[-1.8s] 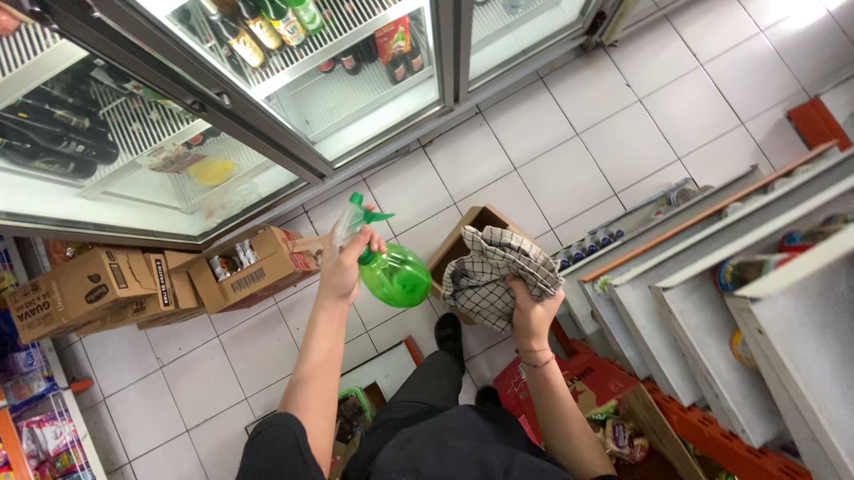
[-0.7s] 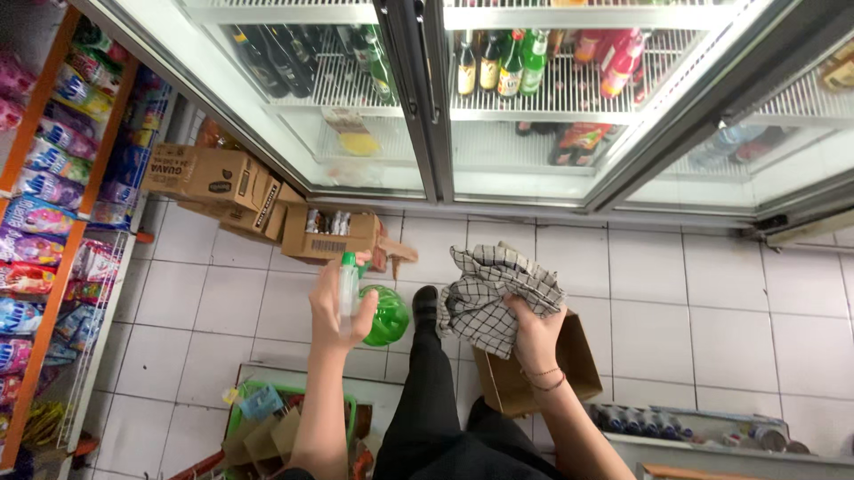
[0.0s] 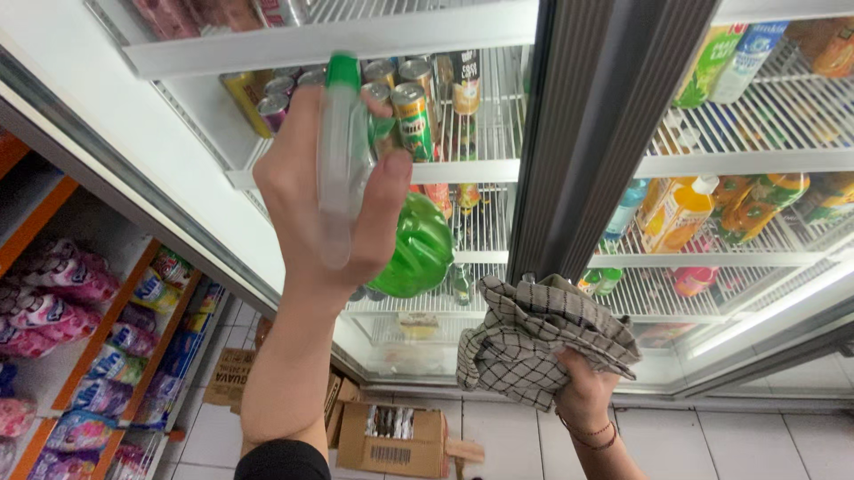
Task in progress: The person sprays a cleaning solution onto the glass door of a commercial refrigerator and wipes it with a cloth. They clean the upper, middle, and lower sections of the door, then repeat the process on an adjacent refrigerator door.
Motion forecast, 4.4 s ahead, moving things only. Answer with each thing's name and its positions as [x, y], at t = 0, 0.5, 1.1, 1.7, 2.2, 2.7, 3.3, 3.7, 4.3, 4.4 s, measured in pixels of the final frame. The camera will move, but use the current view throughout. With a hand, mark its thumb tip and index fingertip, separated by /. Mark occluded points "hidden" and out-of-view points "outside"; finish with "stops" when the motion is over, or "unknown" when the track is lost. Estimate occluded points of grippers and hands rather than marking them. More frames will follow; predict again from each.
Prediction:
green spray bottle: [400, 233] [364, 123] [230, 183] [75, 215] [263, 278] [393, 371] [311, 404] [260, 408] [248, 384] [246, 382]
checkered cloth: [544, 339] [541, 289] [499, 268] [432, 302] [488, 328] [531, 362] [440, 357] [325, 385] [279, 375] [275, 373]
left hand: [396, 156]/[373, 122] outside [122, 42]/[148, 66] outside [252, 226]/[257, 208] [415, 330]/[411, 311] [291, 376]/[288, 378] [255, 419]/[246, 410] [250, 391]/[244, 384] [250, 389]/[243, 383]
right hand: [564, 350]/[573, 319] [563, 299]/[568, 272] [515, 271]/[518, 245] [427, 315]/[439, 282] [475, 335]/[493, 314] [525, 364]/[538, 343] [430, 355]/[436, 338] [310, 374]/[319, 368] [261, 378]/[277, 364] [261, 374]/[277, 361]

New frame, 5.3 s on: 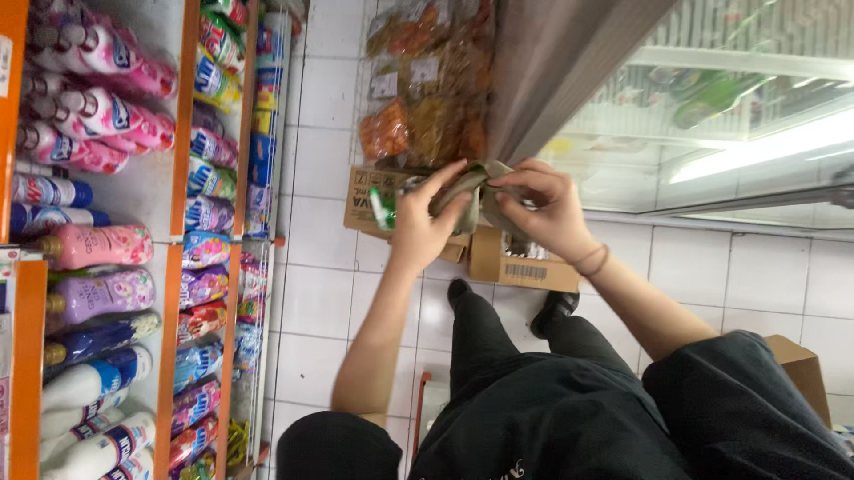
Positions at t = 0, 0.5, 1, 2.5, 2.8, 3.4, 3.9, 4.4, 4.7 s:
olive green cloth: [478, 191] outside outside outside outside hidden hidden hidden hidden
left hand: [467, 194]/[463, 162] outside outside outside outside unknown
right hand: [501, 197]/[491, 182] outside outside outside outside unknown

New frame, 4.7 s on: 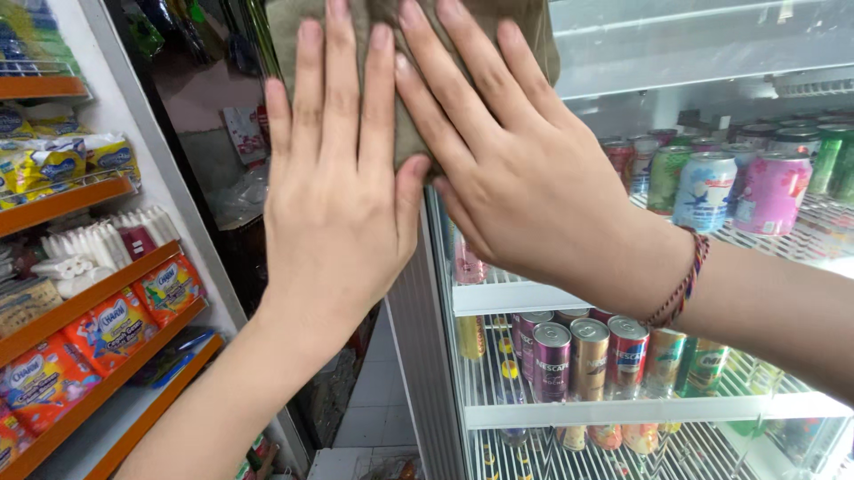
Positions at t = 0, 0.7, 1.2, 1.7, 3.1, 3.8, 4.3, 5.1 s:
olive green cloth: [407, 67] [699, 58] outside outside [811, 138] [622, 340] [475, 293] [486, 406]
left hand: [426, 154]/[380, 25] [695, 92]/outside outside outside [780, 221]/[782, 132] [604, 395]/[598, 330] [472, 330]/[449, 272] [478, 429]/[475, 393]
right hand: [436, 168]/[394, 43] [710, 112]/outside outside outside [794, 242]/[799, 151] [610, 412]/[602, 341] [501, 354]/[482, 289] [504, 442]/[504, 395]

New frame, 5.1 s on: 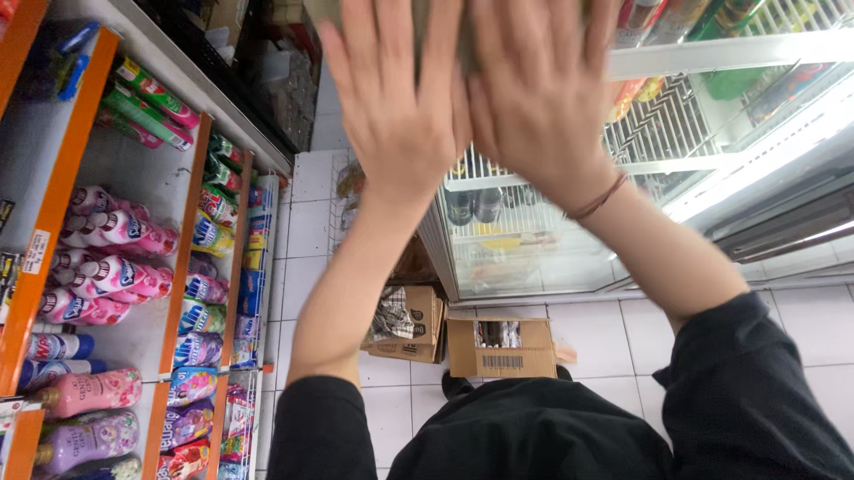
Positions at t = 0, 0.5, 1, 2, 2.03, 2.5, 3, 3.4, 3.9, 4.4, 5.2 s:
olive green cloth: [460, 33] [490, 199] outside [765, 20] [739, 55] [768, 89] outside outside outside [666, 210] [615, 191]
left hand: [448, 69]/[446, 13] [486, 220]/[477, 192] [641, 29]/outside [740, 88]/[749, 28] [719, 112]/[725, 62] [753, 134]/[759, 86] outside outside outside [652, 223]/[673, 204] [608, 214]/[616, 191]
right hand: [482, 82]/[488, 14] [493, 221]/[492, 192] [666, 52]/outside [768, 88]/[802, 19] [742, 112]/[769, 54] [771, 132]/[788, 85] outside outside outside [662, 224]/[670, 210] [612, 216]/[619, 196]

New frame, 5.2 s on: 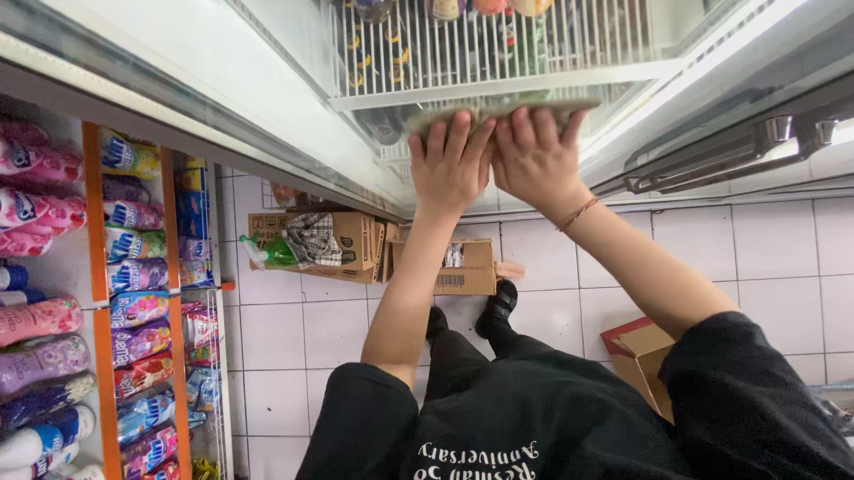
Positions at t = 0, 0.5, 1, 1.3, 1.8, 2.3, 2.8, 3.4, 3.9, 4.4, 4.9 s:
olive green cloth: [496, 112] [420, 125] [241, 65] [301, 127] [389, 178] [422, 189] [421, 157] [514, 139] [636, 133] [662, 154] [556, 171]
left hand: [487, 142]/[489, 113] [413, 150]/[411, 122] [250, 116]/[212, 71] [316, 151]/[280, 130] [398, 188]/[382, 182] [428, 197]/[415, 192] [428, 168]/[415, 148] [513, 156]/[520, 140] [619, 142]/[641, 136] [638, 151]/[673, 146] [547, 185]/[563, 178]
right hand: [498, 143]/[506, 118] [423, 158]/[426, 127] [283, 123]/[257, 78] [328, 159]/[302, 133] [406, 192]/[390, 182] [435, 200]/[423, 192] [437, 180]/[427, 163] [516, 159]/[526, 134] [614, 146]/[654, 126] [610, 153]/[671, 146] [539, 178]/[564, 163]

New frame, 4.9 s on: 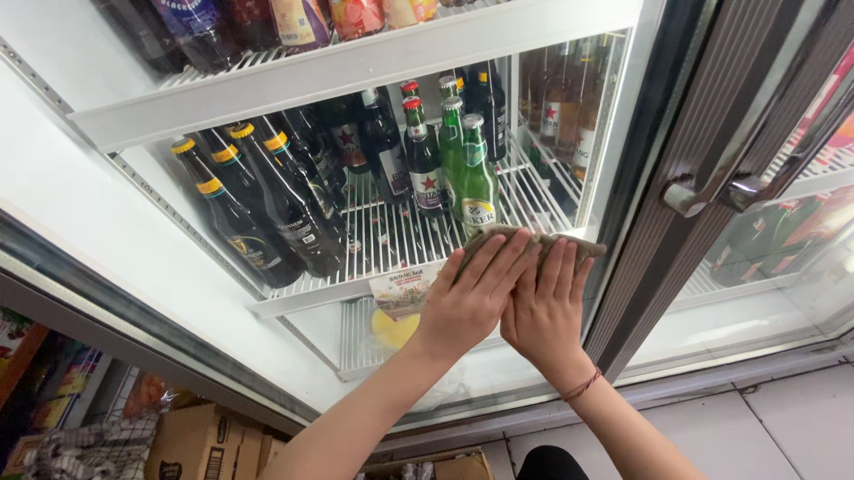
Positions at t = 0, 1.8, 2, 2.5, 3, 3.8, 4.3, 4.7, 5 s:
olive green cloth: [527, 247] hidden [387, 335] [333, 327] [331, 371] [329, 419] [370, 411] [410, 404] [415, 364]
left hand: [515, 270]/[537, 233] [379, 262]/[381, 234] [384, 358]/[373, 331] [332, 354]/[324, 327] [245, 364]/[231, 343] [339, 445]/[323, 418] [352, 369]/[341, 351] [426, 433]/[412, 403] [457, 385]/[416, 348]
right hand: [508, 286]/[539, 240] [389, 260]/[411, 217] [388, 355]/[389, 326] [340, 359]/[339, 327] [270, 361]/[260, 341] [354, 430]/[325, 414] unknown

